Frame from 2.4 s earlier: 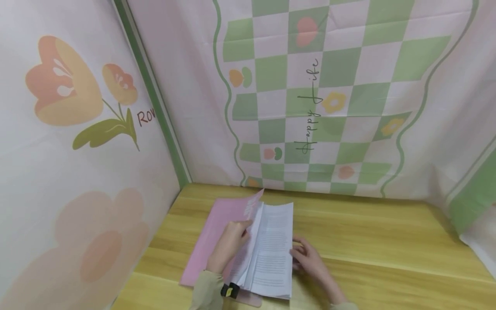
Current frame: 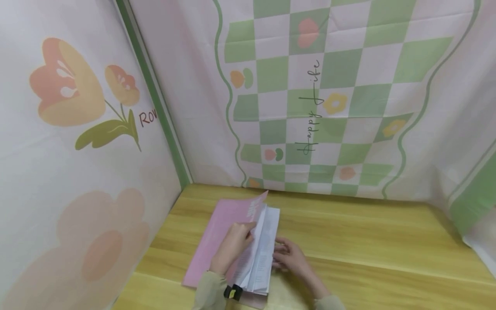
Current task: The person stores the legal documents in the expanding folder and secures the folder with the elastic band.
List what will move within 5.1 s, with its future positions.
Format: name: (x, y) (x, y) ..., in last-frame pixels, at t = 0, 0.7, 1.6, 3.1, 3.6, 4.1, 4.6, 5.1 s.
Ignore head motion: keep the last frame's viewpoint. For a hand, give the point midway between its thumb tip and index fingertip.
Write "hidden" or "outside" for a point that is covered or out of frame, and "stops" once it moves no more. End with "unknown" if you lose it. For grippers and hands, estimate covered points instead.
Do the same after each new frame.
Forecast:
stack of white printed documents: (263, 249) (261, 248) (261, 248) (261, 250) (264, 260) hidden hidden hidden
left hand: (264, 232) (264, 233) (264, 234) (272, 234) (276, 244) (272, 244) (261, 243) (260, 244)
right hand: (284, 247) (279, 247) (278, 246) (279, 248) (293, 249) (302, 249) (303, 252) (297, 258)

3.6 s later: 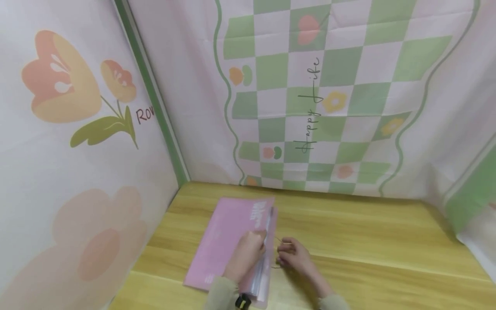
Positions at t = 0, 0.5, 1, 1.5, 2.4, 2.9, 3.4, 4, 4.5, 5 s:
pink expanding folder: (232, 246) (233, 248) (233, 247) (234, 247) (236, 248) (242, 248) (248, 250) stops
left hand: (274, 242) (270, 242) (260, 242) (259, 243) (262, 242) (267, 243) (270, 248) stops
right hand: (291, 247) (301, 247) (301, 250) (295, 256) (280, 240) (283, 242) (287, 242) (284, 245) (277, 246) (271, 242)

